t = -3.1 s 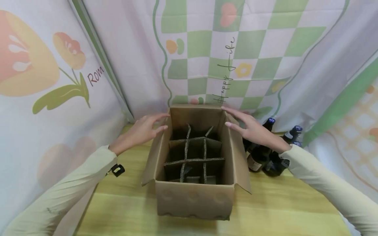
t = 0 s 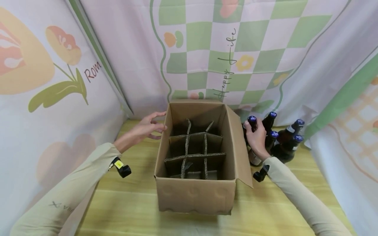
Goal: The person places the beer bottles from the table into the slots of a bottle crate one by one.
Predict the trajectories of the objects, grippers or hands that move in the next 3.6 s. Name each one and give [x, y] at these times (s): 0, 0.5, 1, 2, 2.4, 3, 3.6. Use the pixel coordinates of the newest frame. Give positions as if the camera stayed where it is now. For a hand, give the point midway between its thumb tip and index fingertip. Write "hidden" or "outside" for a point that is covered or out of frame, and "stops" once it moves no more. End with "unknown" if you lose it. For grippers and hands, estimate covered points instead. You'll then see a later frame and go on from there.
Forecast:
brown beer bottle with blue cap: [248, 132] [247, 132] [248, 132] [245, 124] [251, 123] [263, 111] hidden
right hand: [256, 121] [255, 122] [255, 123] [256, 109] [262, 106] [282, 86] unknown

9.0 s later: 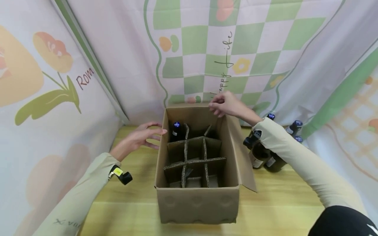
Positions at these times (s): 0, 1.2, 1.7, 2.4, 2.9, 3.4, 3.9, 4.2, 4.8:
brown beer bottle with blue cap: [260, 155] hidden [256, 149] [252, 141] [252, 141] [252, 140] [256, 144] [260, 142] [263, 131]

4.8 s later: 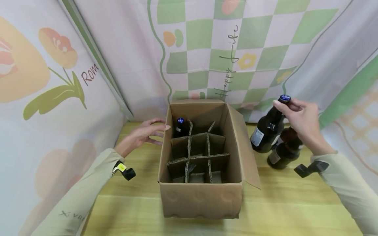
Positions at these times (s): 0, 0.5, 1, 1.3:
brown beer bottle with blue cap: [268, 128] [269, 108] [256, 99] [253, 96]
right hand: [285, 101] [291, 78] [279, 67] [271, 63]

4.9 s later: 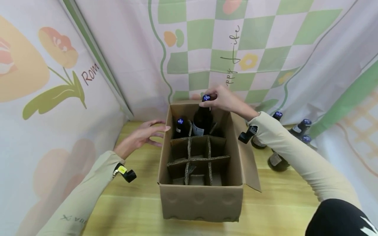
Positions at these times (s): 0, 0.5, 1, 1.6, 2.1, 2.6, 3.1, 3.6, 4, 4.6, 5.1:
brown beer bottle with blue cap: [260, 140] [260, 140] [260, 140] [260, 140] [260, 140] [260, 140] [260, 140] [260, 140] [264, 133] [262, 131] [259, 131]
right hand: [209, 104] [205, 110] [207, 110] [214, 108] [230, 104] [246, 102] [264, 101] [275, 105] [273, 110] [279, 113] [273, 112]

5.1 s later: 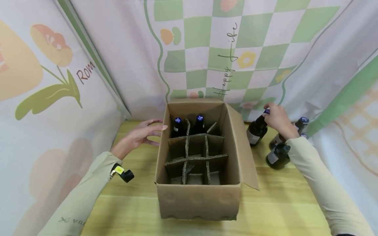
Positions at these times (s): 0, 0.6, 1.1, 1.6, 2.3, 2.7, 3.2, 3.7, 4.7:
brown beer bottle with blue cap: [257, 130] [254, 129] [253, 127] [252, 127] [252, 128] [253, 130] [252, 132] [257, 131] [274, 118]
right hand: [271, 111] [268, 111] [265, 111] [265, 112] [263, 114] [265, 113] [261, 116] [269, 109] [304, 86]

